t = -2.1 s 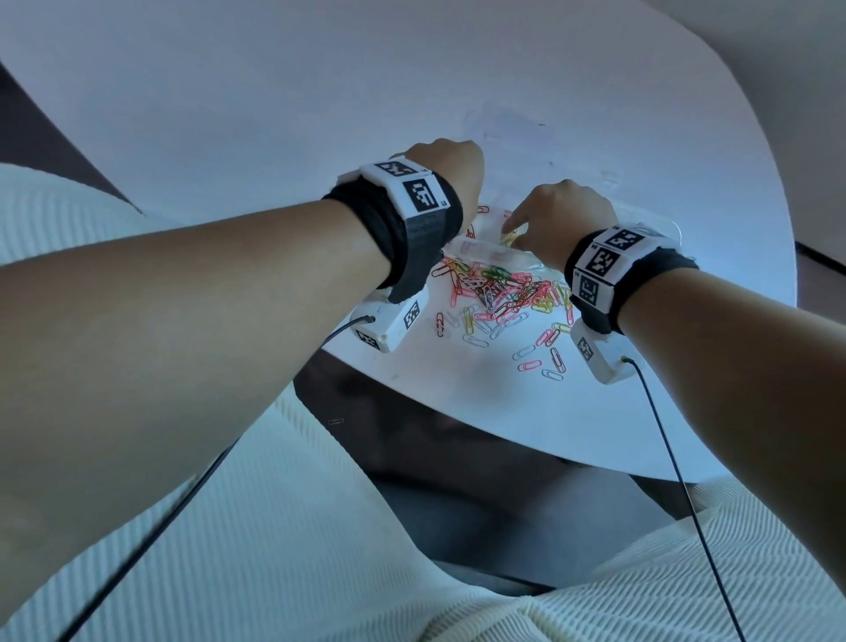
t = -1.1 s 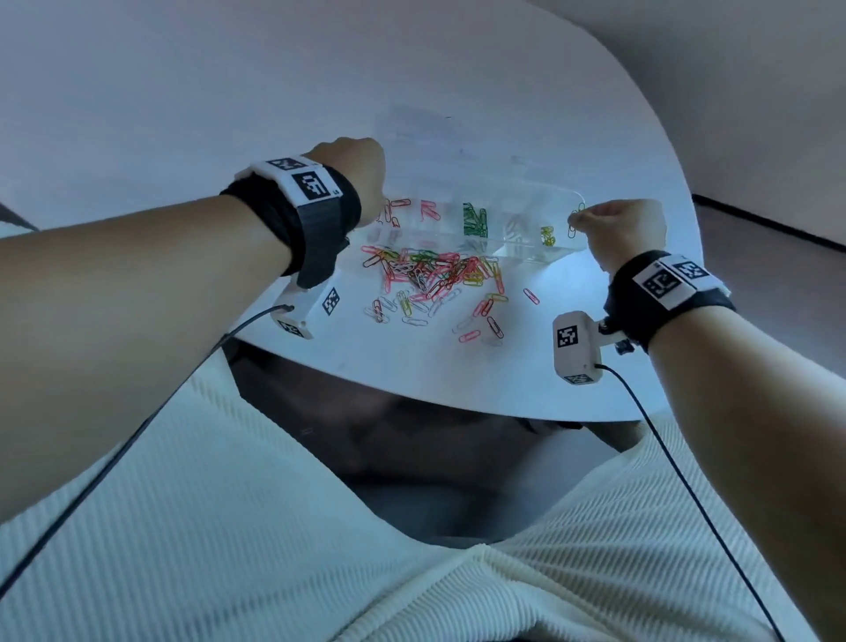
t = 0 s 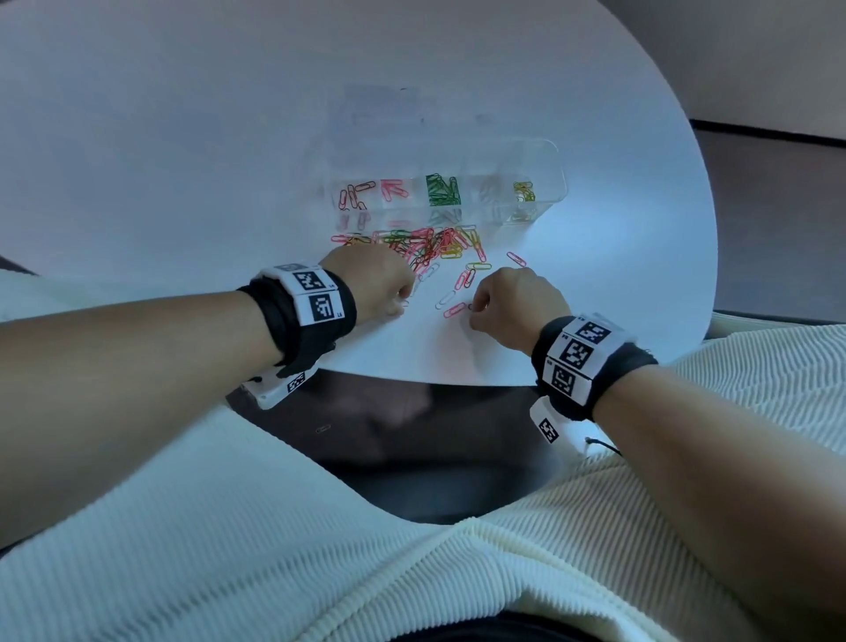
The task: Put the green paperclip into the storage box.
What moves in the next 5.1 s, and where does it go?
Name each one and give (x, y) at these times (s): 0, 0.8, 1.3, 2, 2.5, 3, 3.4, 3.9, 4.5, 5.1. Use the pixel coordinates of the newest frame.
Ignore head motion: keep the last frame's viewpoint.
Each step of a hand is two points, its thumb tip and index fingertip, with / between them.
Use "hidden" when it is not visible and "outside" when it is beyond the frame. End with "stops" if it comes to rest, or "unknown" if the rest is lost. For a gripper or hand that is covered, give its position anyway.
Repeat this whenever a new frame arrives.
bunch of white paperclips: hidden hidden hidden hidden hidden hidden hidden (404, 289) (400, 294) (413, 208)
bunch of white paperclips: hidden hidden hidden hidden hidden hidden hidden (465, 294) (510, 241) (575, 167)
left hand: (396, 300)/(393, 303) (404, 267)/(409, 282) (416, 277)/(425, 274) (407, 281)/(408, 283) (418, 278)/(422, 270) (411, 289)/(418, 282) (410, 284)/(410, 282) (405, 279)/(406, 280) (397, 296)/(394, 290) (421, 198)/(422, 193)
right hand: (470, 315)/(478, 315) (442, 302)/(443, 297) (441, 305)/(450, 303) (445, 297)/(455, 300) (495, 258)/(502, 246) (450, 278)/(438, 274) (448, 278)/(450, 281) (462, 280)/(459, 272) (456, 299)/(464, 298) (556, 153)/(580, 153)

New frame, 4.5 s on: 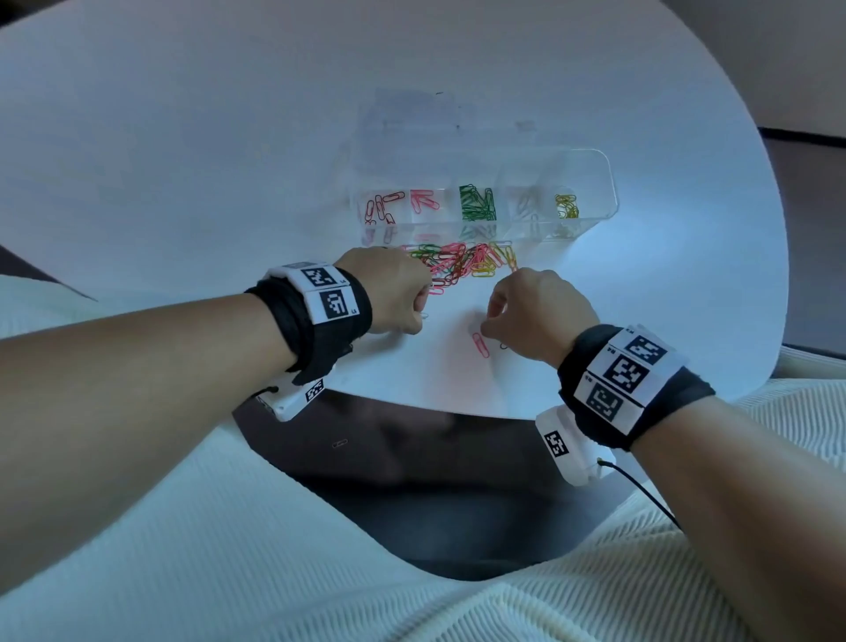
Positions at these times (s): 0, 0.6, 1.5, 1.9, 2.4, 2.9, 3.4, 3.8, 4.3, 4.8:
bunch of white paperclips: (423, 315) (441, 230) hidden hidden hidden hidden hidden hidden hidden hidden
bunch of white paperclips: (548, 264) (631, 185) hidden hidden hidden hidden hidden hidden hidden hidden
left hand: (420, 317)/(416, 310) (451, 218)/(452, 213) (547, 170)/(560, 165) (566, 164)/(571, 170) (513, 298)/(520, 290) (508, 287)/(518, 282) (475, 303)/(470, 318) (494, 345)/(493, 340) (490, 354)/(482, 350) (494, 306)/(481, 318)
right hand: (483, 323)/(493, 321) (608, 168)/(639, 169) (634, 109)/(592, 149) (592, 219)/(574, 231) (558, 275)/(537, 267) (575, 273)/(558, 259) (583, 259)/(560, 262) (515, 264)/(532, 267) (528, 282)/(541, 279) (536, 283)/(554, 289)

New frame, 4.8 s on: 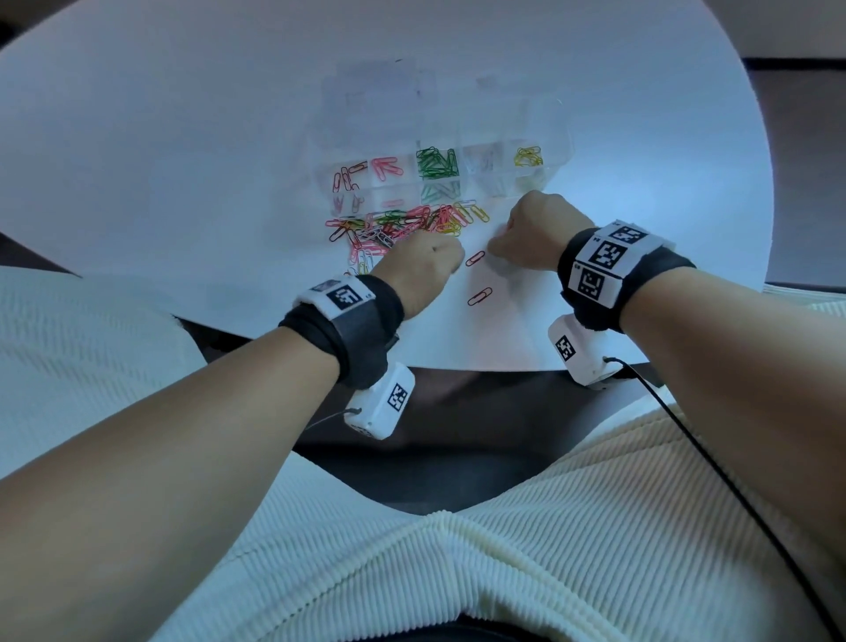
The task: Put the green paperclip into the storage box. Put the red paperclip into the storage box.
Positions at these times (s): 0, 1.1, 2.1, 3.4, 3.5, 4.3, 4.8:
left hand: (452, 260)/(439, 273) (358, 118)/(366, 124) (382, 245)/(390, 244) (394, 282)/(403, 277) (370, 247)/(385, 241) (359, 231)/(385, 230) (375, 247)/(389, 235)
right hand: (505, 239)/(522, 244) (384, 79)/(400, 135) (482, 300)/(481, 285) (518, 253)/(506, 247) (490, 266)/(487, 258) (448, 260)/(427, 249) (446, 268)/(428, 265)

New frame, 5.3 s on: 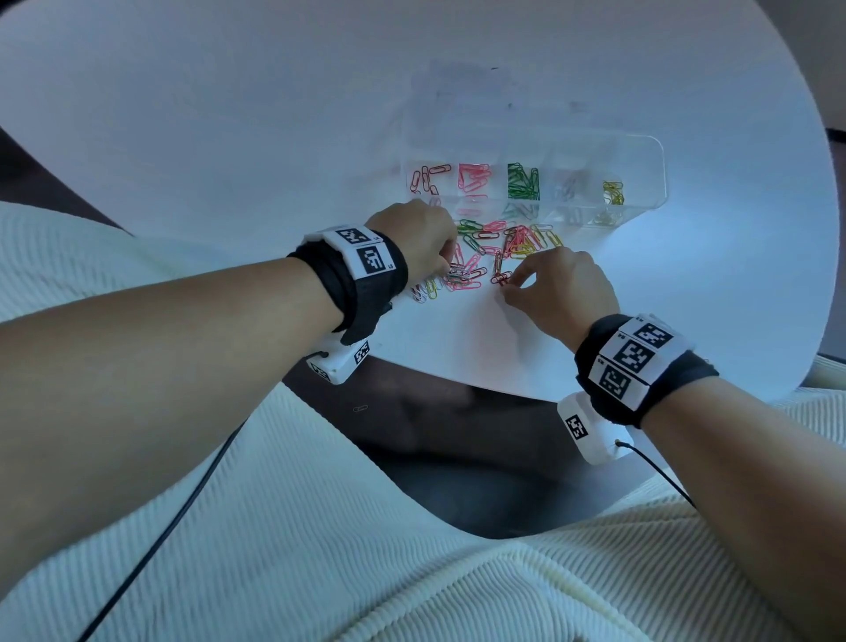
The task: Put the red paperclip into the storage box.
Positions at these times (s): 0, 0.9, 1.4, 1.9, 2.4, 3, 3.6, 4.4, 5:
left hand: (445, 263)/(444, 261) (456, 237)/(449, 245) (469, 213)/(475, 205) (401, 136)/(416, 153) (418, 124)/(426, 128) (459, 228)/(469, 231) (434, 241)/(446, 243) (447, 249)/(456, 242) (443, 249)/(439, 250)
right hand: (502, 287)/(511, 286) (558, 232)/(581, 243) (520, 245)/(541, 235) (473, 139)/(472, 140) (499, 121)/(478, 144) (512, 269)/(514, 266) (508, 301)/(508, 279) (498, 281)/(474, 271) (498, 288)/(504, 283)

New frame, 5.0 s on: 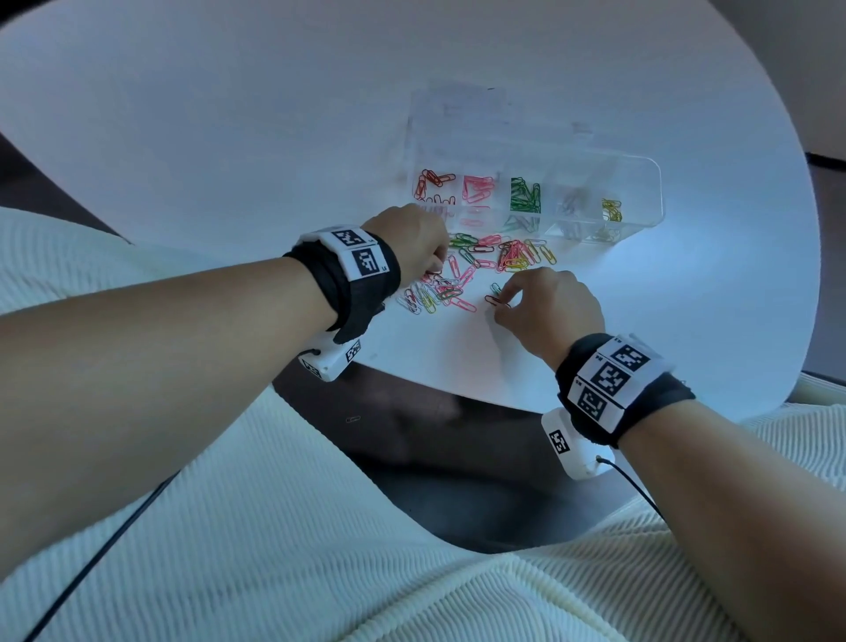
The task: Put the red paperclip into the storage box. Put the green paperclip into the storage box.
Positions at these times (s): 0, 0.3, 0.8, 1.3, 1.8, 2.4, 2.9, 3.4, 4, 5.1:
left hand: (440, 263)/(436, 264) (423, 261)/(432, 268) (435, 265)/(432, 256) (417, 255)/(426, 249) (404, 289)/(410, 289) (406, 300)/(410, 289) (427, 292)/(418, 290) (418, 305)/(412, 298) (453, 305)/(455, 279) (414, 137)/(428, 155)
right hand: (494, 302)/(499, 298) (502, 288)/(509, 294) (535, 264)/(568, 269) (501, 263)/(539, 272) (462, 274)/(462, 278) (481, 278)/(483, 279) (514, 293)/(521, 297) (500, 310)/(550, 328) (494, 312)/(536, 326) (454, 169)/(451, 165)

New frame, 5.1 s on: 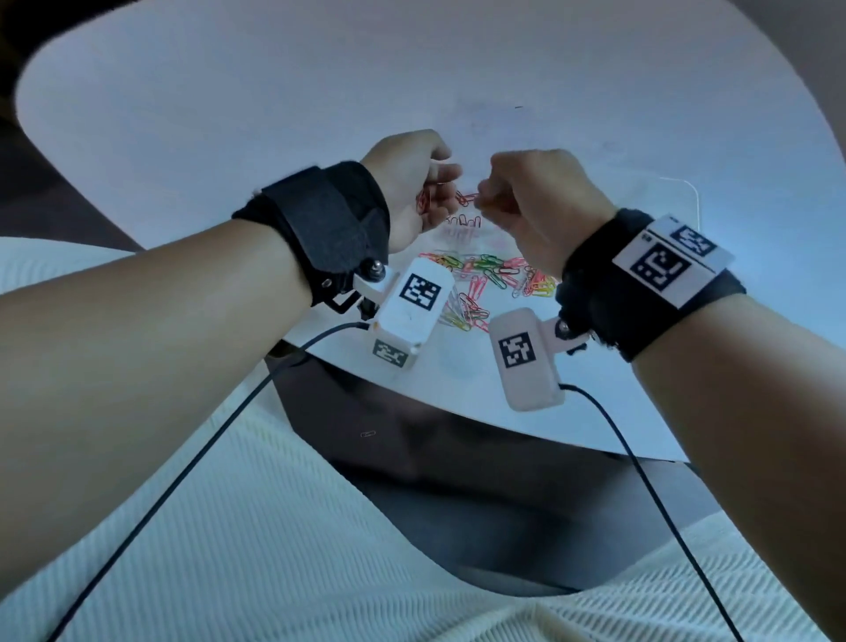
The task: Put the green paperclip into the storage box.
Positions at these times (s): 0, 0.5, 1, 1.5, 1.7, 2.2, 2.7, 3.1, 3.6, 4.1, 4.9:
bunch of red paperclips: (426, 200) (443, 201) (461, 203) (461, 203) (461, 203) (461, 203) (461, 203) (461, 203) (461, 203) (461, 203) hidden
green paperclip: hidden hidden hidden hidden hidden hidden hidden hidden hidden (497, 277) (549, 194)
left hand: (445, 160)/(459, 179) (488, 163)/(495, 170) (445, 276)/(452, 277) (424, 305)/(440, 304) (446, 282)/(447, 279) (438, 275)/(451, 269) (444, 262)/(454, 260) (436, 263)/(442, 263) (437, 260)/(444, 258) (437, 269)/(441, 267) (461, 189)/(469, 169)
right hand: (486, 194)/(483, 191) (537, 205)/(529, 197) (491, 302)/(484, 303) (475, 311)/(476, 317) (481, 309)/(487, 314) (512, 297)/(520, 284) (582, 260)/(585, 295) (525, 238)/(533, 284) (527, 280)/(534, 273) (504, 272)/(503, 275) (536, 205)/(507, 227)

